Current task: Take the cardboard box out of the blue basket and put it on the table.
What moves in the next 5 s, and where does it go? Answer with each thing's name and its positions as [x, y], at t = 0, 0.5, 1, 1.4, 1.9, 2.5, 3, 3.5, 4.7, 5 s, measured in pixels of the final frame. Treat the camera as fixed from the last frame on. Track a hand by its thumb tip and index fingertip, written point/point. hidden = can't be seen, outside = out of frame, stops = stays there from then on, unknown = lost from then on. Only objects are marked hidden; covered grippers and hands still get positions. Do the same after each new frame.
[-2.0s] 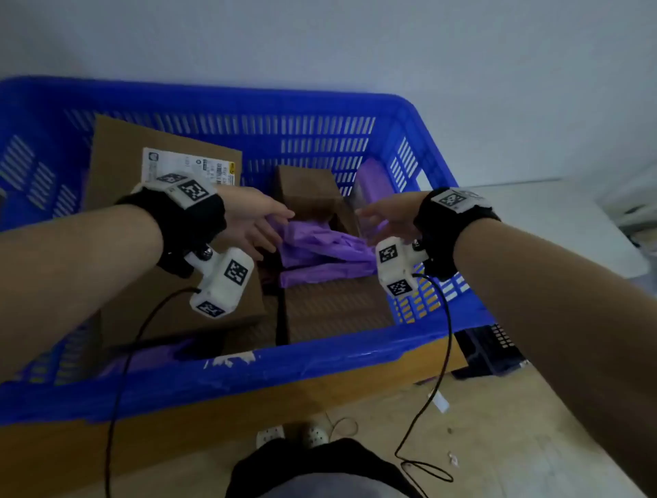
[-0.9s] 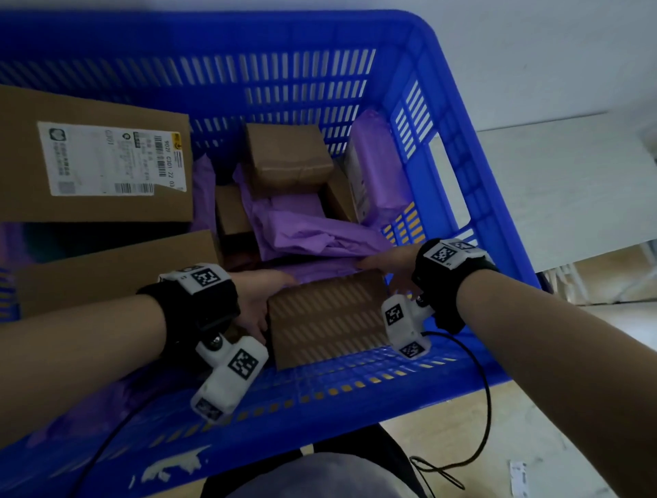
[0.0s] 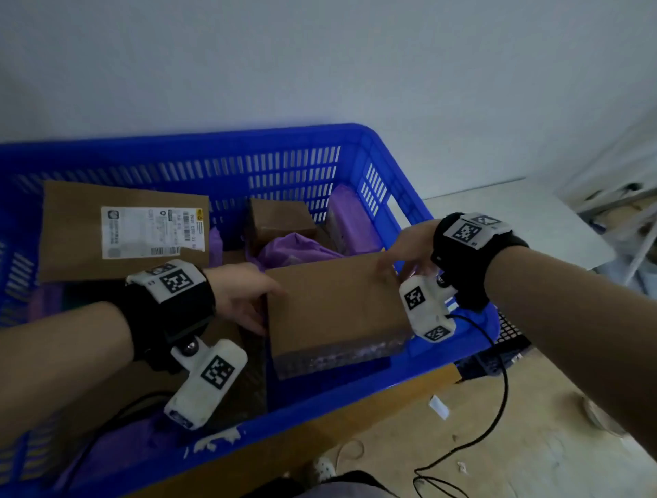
medium cardboard box with white label: [337, 311] [320, 260] [296, 202] [296, 156] [284, 123] [287, 72] [429, 97] [567, 118] [486, 238] [484, 243]
left hand: [288, 297]/[278, 290] [273, 249]/[260, 239] [208, 116]/[225, 153] [220, 176]/[210, 152] [201, 132]/[193, 115] [264, 144]/[234, 112] [363, 93]/[377, 63] [525, 115]/[528, 92] [465, 240]/[463, 226] [493, 224]/[485, 218]
right hand: [375, 272]/[393, 276] [384, 229]/[383, 213] [370, 158]/[378, 147] [381, 134]/[390, 118] [360, 169]/[377, 137] [309, 96]/[324, 118] [472, 122]/[450, 120] [595, 147]/[589, 126] [507, 252]/[504, 241] [528, 236]/[524, 230]

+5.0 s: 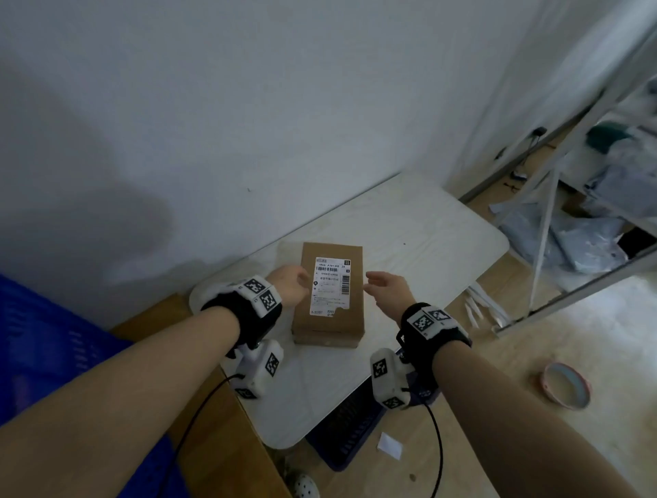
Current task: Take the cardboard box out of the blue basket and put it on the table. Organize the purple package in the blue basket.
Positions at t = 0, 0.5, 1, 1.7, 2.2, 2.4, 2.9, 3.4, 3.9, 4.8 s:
left hand: [309, 288]/[308, 275] [237, 220]/[258, 199] outside outside outside outside outside outside outside outside
right hand: [364, 287]/[366, 274] [327, 253]/[330, 234] outside outside outside outside outside outside outside outside

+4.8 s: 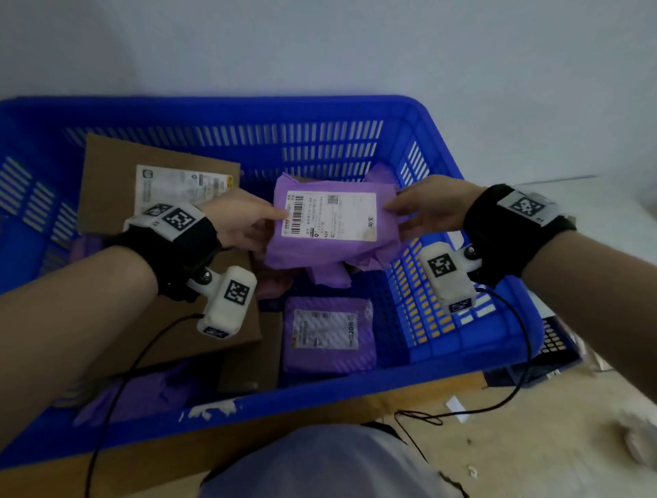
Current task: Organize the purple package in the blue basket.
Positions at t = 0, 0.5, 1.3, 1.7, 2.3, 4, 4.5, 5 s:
crumpled purple package: [333, 223] [344, 293] [334, 323] [336, 317] [331, 316] [337, 336] [353, 336] [364, 333]
flat purple package with label: [327, 335] [327, 335] hidden hidden [337, 348] [351, 367] hidden hidden
left hand: [292, 217]/[293, 219] [305, 290]/[303, 286] [303, 317]/[301, 320] [305, 310]/[302, 316] [311, 300]/[313, 312] [307, 333]/[305, 336] [325, 335]/[319, 334] [321, 312]/[317, 314]
right hand: [386, 209]/[383, 211] [375, 281]/[390, 278] [373, 318]/[383, 311] unknown

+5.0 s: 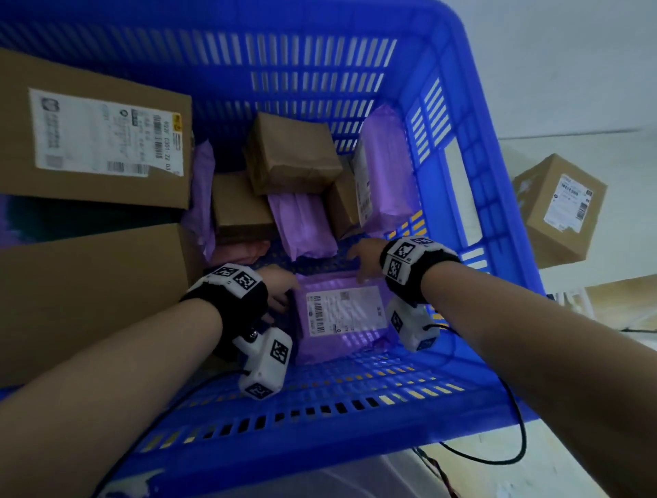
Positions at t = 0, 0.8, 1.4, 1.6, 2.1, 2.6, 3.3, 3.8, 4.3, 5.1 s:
padded purple package with label: [385, 171] [380, 163] [379, 160] [377, 155] [352, 134] [299, 109] [341, 244] [344, 300] [346, 319] [353, 316]
left hand: [299, 290]/[294, 289] [358, 212]/[368, 190] [361, 203]/[366, 172] [363, 162]/[358, 131] [309, 116]/[316, 87] [250, 94]/[251, 101] [296, 240]/[300, 236] [300, 288]/[306, 280] [295, 308]/[309, 296] [307, 199]/[310, 193]
right hand: [360, 281]/[354, 260] [372, 190]/[396, 168] [364, 191]/[414, 157] [369, 179]/[417, 150] [402, 169]/[391, 126] [388, 119]/[408, 86] [387, 221]/[385, 219] [378, 274]/[392, 277] [373, 298]/[386, 302] [354, 212]/[375, 199]

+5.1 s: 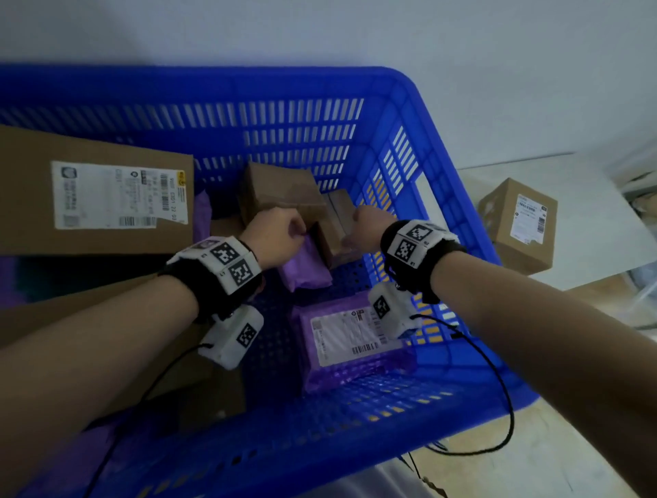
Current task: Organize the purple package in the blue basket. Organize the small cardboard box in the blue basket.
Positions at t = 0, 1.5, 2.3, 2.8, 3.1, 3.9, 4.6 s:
small cardboard box with red-marked label: [339, 226] [356, 124] [369, 104] [324, 126] [279, 137] [303, 142] [326, 157]
left hand: [301, 235]/[303, 230] [283, 159]/[279, 140] [285, 148]/[303, 20] [295, 180]/[271, 77] [270, 135]/[237, 110] [280, 137]/[199, 48] [295, 172]/[282, 135]
right hand: [344, 243]/[361, 230] [351, 164]/[381, 121] [394, 127]/[370, 139] [384, 108]/[340, 148] [344, 156]/[348, 111] [317, 161]/[332, 102] [359, 198]/[362, 154]

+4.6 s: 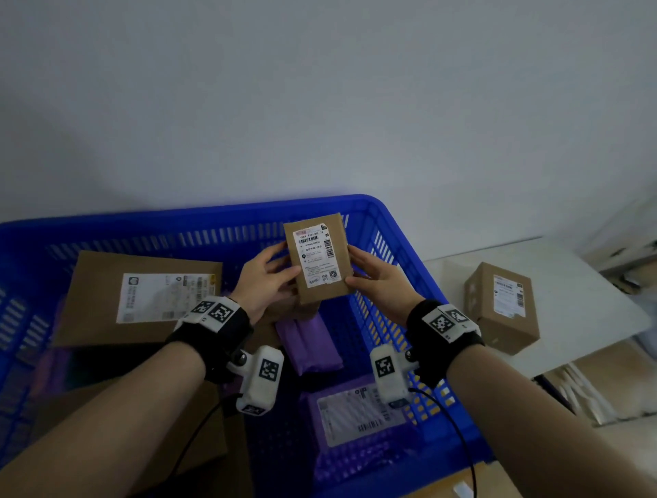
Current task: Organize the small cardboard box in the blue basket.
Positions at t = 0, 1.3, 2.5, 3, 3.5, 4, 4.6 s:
small cardboard box with red-marked label: [319, 257] [345, 299] [339, 296] [329, 298] [334, 288] [338, 294] [333, 299]
small taped brown cardboard box: [293, 306] [304, 282] [300, 285] [280, 286] [280, 290] [272, 287] [282, 284]
left hand: [299, 268]/[289, 243] [309, 298]/[306, 298] [311, 293]/[292, 305] [290, 292]/[271, 307] [280, 299]/[263, 311] [268, 293]/[253, 303] [272, 291]/[262, 302]
right hand: [350, 284]/[349, 252] [353, 304]/[362, 284] [350, 301]/[360, 280] [320, 299]/[350, 267] [319, 299]/[345, 263] [323, 313]/[342, 280] [321, 302]/[339, 290]

